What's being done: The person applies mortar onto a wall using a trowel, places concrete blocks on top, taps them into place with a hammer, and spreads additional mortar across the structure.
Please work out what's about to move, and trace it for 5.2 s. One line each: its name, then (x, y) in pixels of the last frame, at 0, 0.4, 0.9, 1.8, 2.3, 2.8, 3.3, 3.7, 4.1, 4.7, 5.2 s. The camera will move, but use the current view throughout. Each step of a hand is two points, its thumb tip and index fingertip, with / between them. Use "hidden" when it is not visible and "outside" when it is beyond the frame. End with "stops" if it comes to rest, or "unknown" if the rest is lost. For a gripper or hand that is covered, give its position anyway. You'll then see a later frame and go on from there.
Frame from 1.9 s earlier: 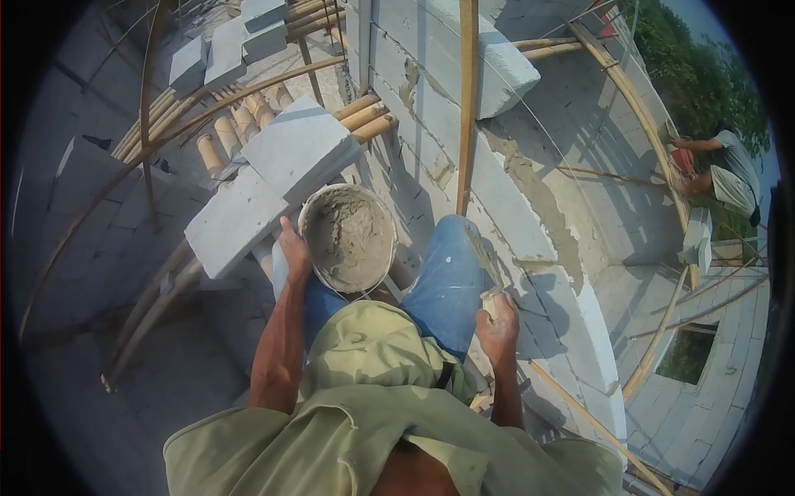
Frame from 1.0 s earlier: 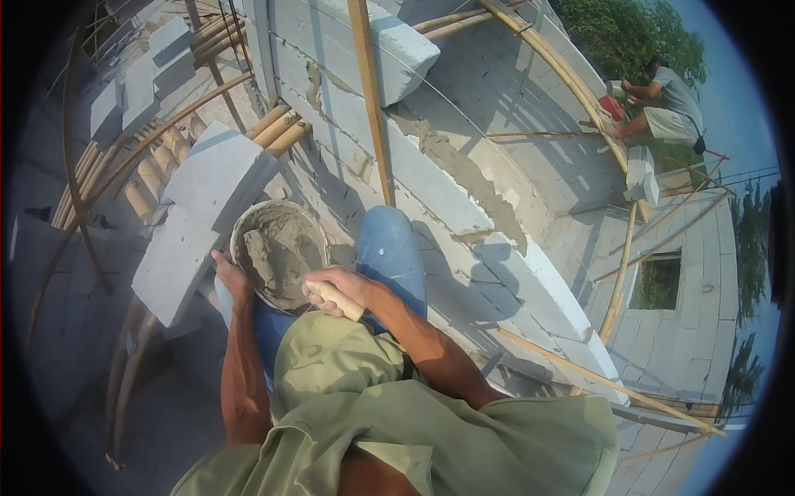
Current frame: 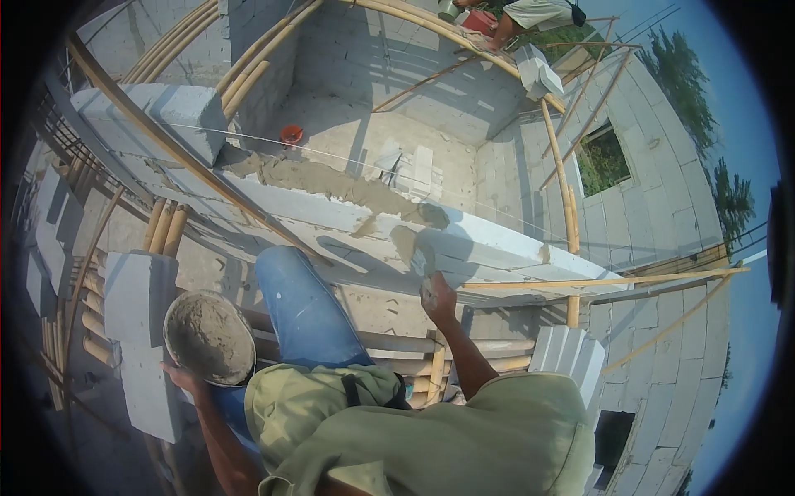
wooden-handled trowel: (425, 269) (446, 245) (449, 235) (238, 314) (215, 346) (228, 270) (210, 158) (214, 189) (189, 193) (204, 194) (227, 309)
left hand: (161, 359)/(173, 348) (161, 361)/(175, 349) (163, 355)/(173, 350) (156, 365)/(177, 361) (158, 362)/(177, 351) (158, 360)/(179, 346) (169, 354)/(176, 349) (171, 352)/(175, 350) (164, 356)/(174, 348) (161, 360)/(181, 353) (157, 364)/(180, 363)
right hand: (423, 282)/(429, 273) (442, 271)/(454, 254) (451, 265)/(460, 243) (253, 339)/(253, 324) (212, 359)/(223, 358) (238, 302)/(229, 300) (168, 184)/(184, 173) (172, 223)/(183, 207) (138, 206)/(157, 200) (161, 228)/(174, 215) (219, 345)/(219, 331)

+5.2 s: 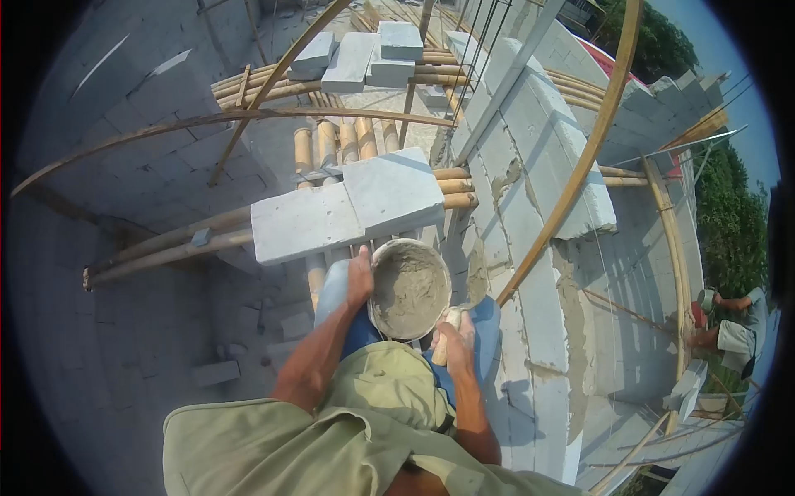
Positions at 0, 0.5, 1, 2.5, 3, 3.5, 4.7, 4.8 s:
wooden-handled trowel: (462, 308) (407, 326) stops
short white concrete block: (393, 190) (393, 190) (393, 188) (374, 137) stops
long white concrete block: (329, 221) (329, 221) (329, 221) (329, 221) (342, 210) (341, 219) (518, 325) (558, 367)
left hand: (363, 244)/(370, 266) (370, 244)/(363, 246) (386, 218)/(383, 183) (349, 142)/(342, 119) (341, 201)/(328, 193) (331, 213)/(323, 200) (397, 260)/(464, 208) (456, 307)/(543, 277)
right hand: (439, 318)/(445, 310) (420, 323)/(427, 314) (464, 334)/(467, 324) (462, 337)/(463, 331) (463, 336)/(462, 332) (464, 341)/(463, 335) (488, 367)/(560, 332) (514, 387)/(584, 357)

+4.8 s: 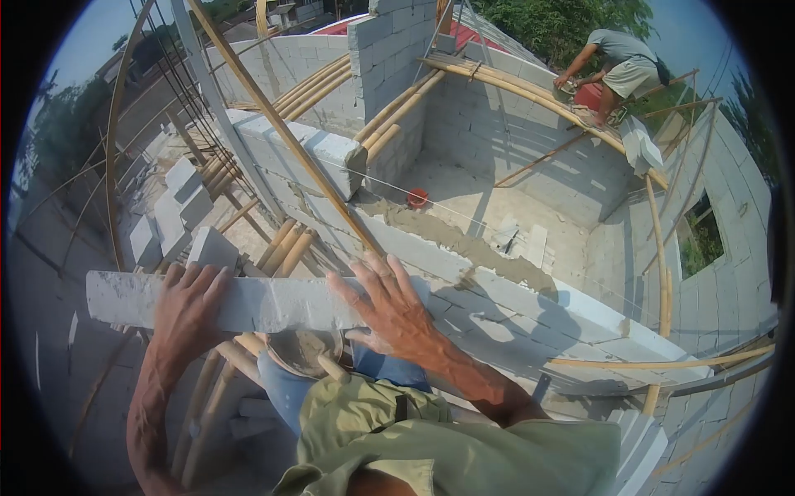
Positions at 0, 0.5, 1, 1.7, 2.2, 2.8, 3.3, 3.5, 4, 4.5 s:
long white concrete block: (258, 304) (431, 180) (408, 281) (471, 253) (516, 158) (453, 210) (435, 211) (437, 211) (436, 210) (428, 210)
left hand: (232, 323)/(230, 266) (431, 220)/(460, 154) (433, 318)/(452, 310) (426, 324)/(436, 331) (286, 329)/(274, 306) (234, 439)/(218, 428) (237, 445)/(223, 435) (229, 431)/(214, 420) (236, 343)/(227, 326) (408, 209)/(416, 160)
right hand: (355, 332)/(334, 269) (568, 296)/(599, 222) (540, 280)/(508, 269) (527, 272)/(524, 254) (546, 175)/(562, 119) (483, 217)/(489, 181) (468, 226)/(475, 188) (470, 227)/(479, 185) stops

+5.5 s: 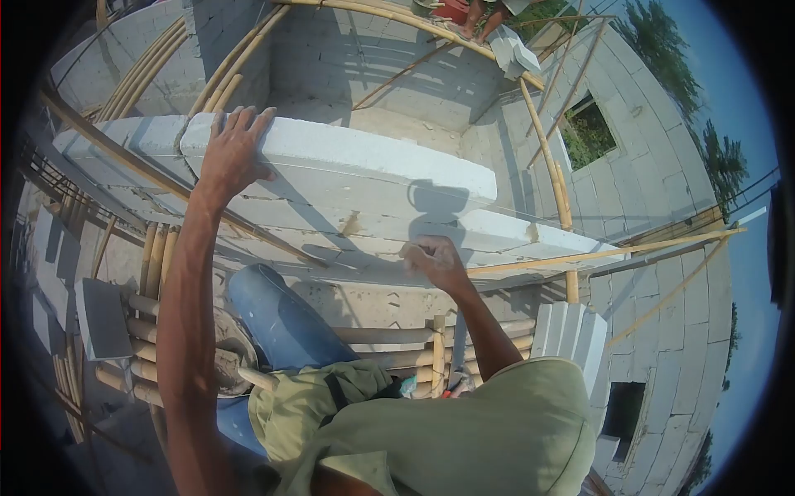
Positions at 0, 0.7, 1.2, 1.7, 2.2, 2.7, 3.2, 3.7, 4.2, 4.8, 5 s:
long white concrete block: (342, 170) (342, 171) (341, 173) (340, 173) (340, 171) (342, 169) (343, 170) (339, 172) (336, 165) (333, 168) (333, 154)
left hand: (264, 173)/(273, 106) (262, 171)/(274, 103) (264, 171)/(275, 104) (263, 172)/(274, 103) (265, 168)/(269, 106) (266, 166)/(269, 108) (266, 167)/(268, 106) (266, 171)/(271, 107) (265, 172)/(269, 108) (265, 171)/(265, 108) (227, 200)/(190, 149)
right hand: (408, 249)/(403, 254) (487, 181)/(480, 170) (478, 182)/(479, 171) (482, 168)/(470, 158) (485, 181)/(469, 174) (488, 180)/(475, 170) (484, 181)/(476, 172) (463, 230)/(456, 248) (390, 90)/(406, 118) (366, 94)/(385, 118) (278, 212)/(304, 234)

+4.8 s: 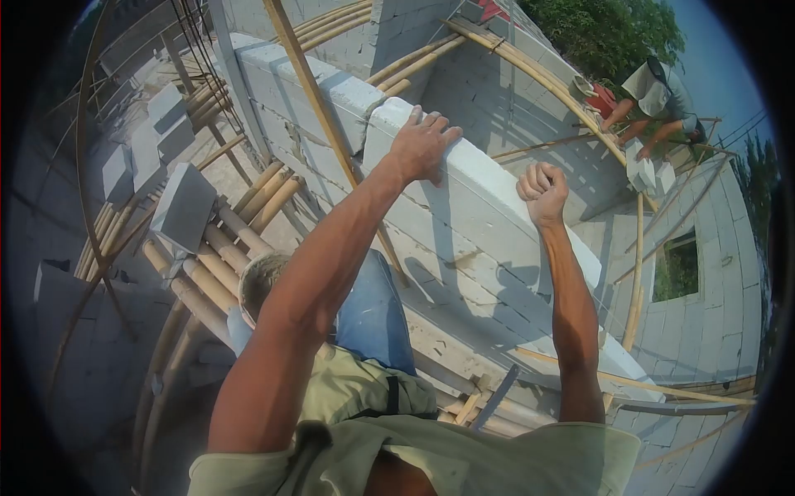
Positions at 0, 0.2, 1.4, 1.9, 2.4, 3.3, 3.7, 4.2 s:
wooden-handled trowel: hidden hidden (297, 287) (288, 309) (369, 221) (370, 175) (376, 199) (381, 171)
bucket of mortar: (263, 288) (263, 288) (279, 302) stops
left hand: (436, 177)/(459, 127) (401, 182)/(400, 123) (228, 293)/(245, 297) stops
right hand: (546, 160)/(551, 186) (458, 215)/(465, 243) (318, 286)/(305, 271) (310, 317)/(303, 302) (377, 255)/(378, 236) (381, 179)/(382, 181) (381, 221)/(389, 206) (383, 195)/(389, 181)

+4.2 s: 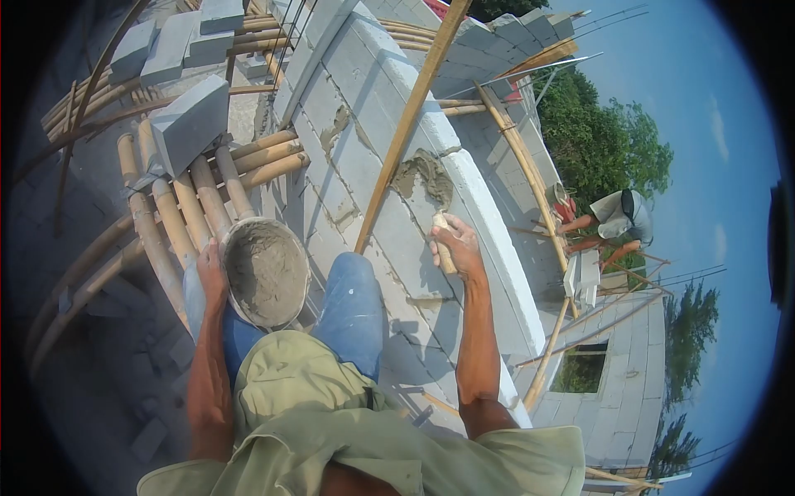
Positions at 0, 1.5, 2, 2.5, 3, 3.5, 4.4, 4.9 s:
wooden-handled trowel: (441, 206) (475, 166) (343, 273) (307, 310) (444, 388) (474, 371) (459, 395) (295, 295)
bucket of mortar: (266, 273) (270, 273) (283, 275) (302, 283) (293, 283) (298, 287) (286, 279) (310, 286)
left hand: (212, 237)/(220, 254) (212, 236)/(224, 250) (224, 240)/(231, 258) (243, 259)/(240, 262) (240, 249)/(233, 250) (247, 246)/(238, 244) (229, 248)/(229, 252) (249, 253)/(251, 274)
right hand: (435, 225)/(434, 214) (501, 167)/(487, 169) (354, 299)/(354, 276) (312, 314)/(309, 329) (444, 409)/(436, 402) (458, 370)/(469, 372) (437, 398)/(442, 395) (304, 320)/(305, 321)

